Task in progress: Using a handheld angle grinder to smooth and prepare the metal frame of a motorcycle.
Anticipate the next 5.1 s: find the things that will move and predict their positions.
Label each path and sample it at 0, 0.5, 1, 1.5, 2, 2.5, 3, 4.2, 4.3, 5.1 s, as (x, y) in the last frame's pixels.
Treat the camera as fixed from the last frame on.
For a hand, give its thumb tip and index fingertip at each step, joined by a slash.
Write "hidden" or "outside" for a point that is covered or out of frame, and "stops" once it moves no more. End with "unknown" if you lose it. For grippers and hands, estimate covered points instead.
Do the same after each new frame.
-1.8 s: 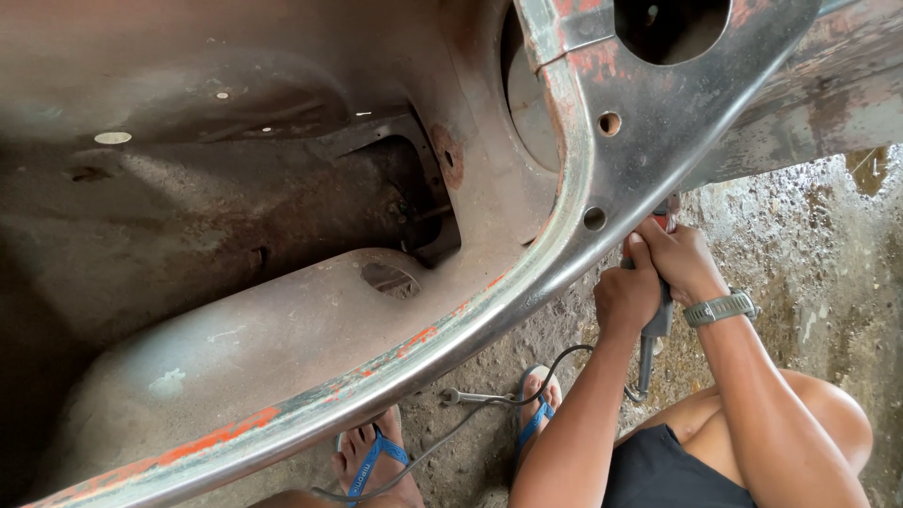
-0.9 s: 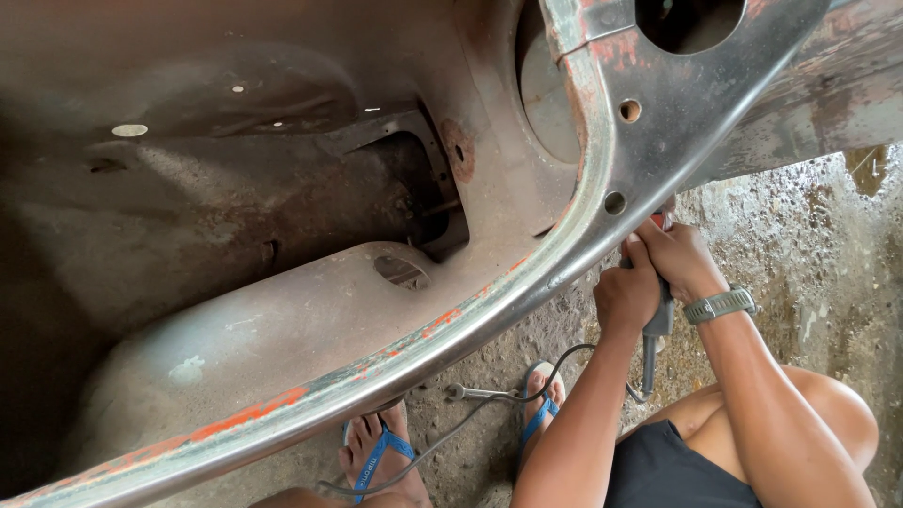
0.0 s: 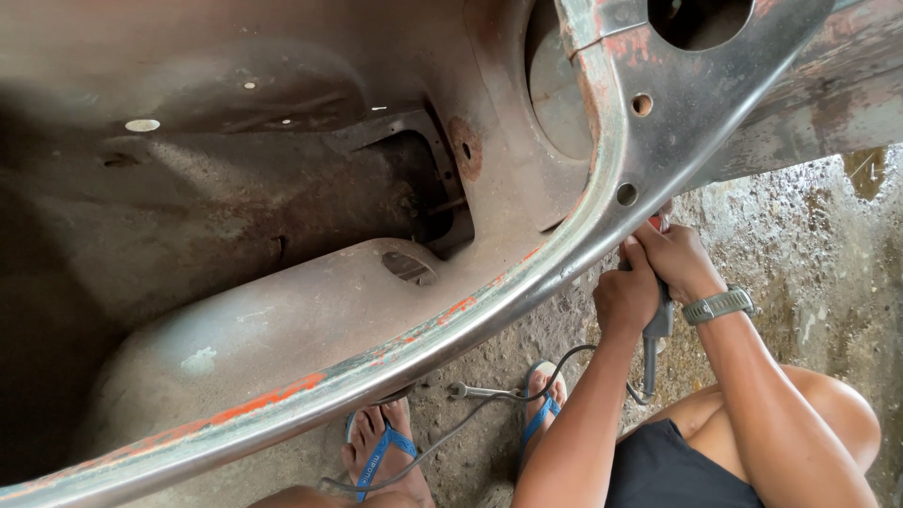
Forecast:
left hand: (643, 235)/(640, 284) (645, 235)/(642, 287) (649, 237)/(642, 286) (665, 236)/(654, 288) (668, 236)/(654, 282) (663, 226)/(639, 264) (657, 222)/(643, 244) (655, 219)/(638, 244) (657, 214)/(636, 244) (649, 220)/(632, 234)
right hand: (619, 224)/(629, 255) (623, 229)/(632, 260) (628, 228)/(636, 258) (650, 234)/(655, 261) (653, 225)/(657, 257) (658, 222)/(658, 249) (659, 222)/(660, 252) (657, 220)/(655, 248) stops

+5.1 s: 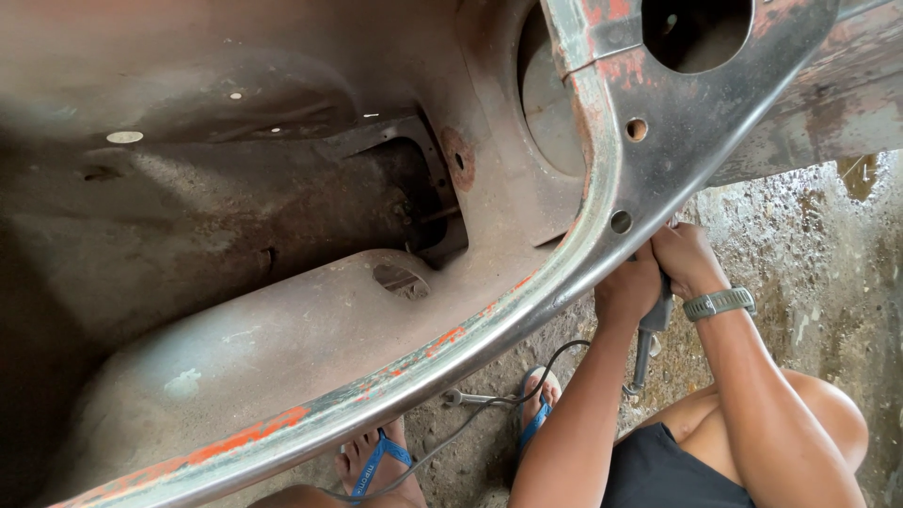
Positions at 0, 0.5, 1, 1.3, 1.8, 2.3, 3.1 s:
left hand: (645, 226)/(629, 239) (642, 220)/(626, 237) (644, 222)/(628, 246) (641, 222)/(627, 243) (638, 237)/(634, 278) stops
right hand: (650, 220)/(646, 248) (647, 225)/(645, 251) (639, 222)/(641, 248) (643, 224)/(645, 251) (633, 220)/(640, 251) (617, 218)/(628, 251) (611, 224)/(622, 251)

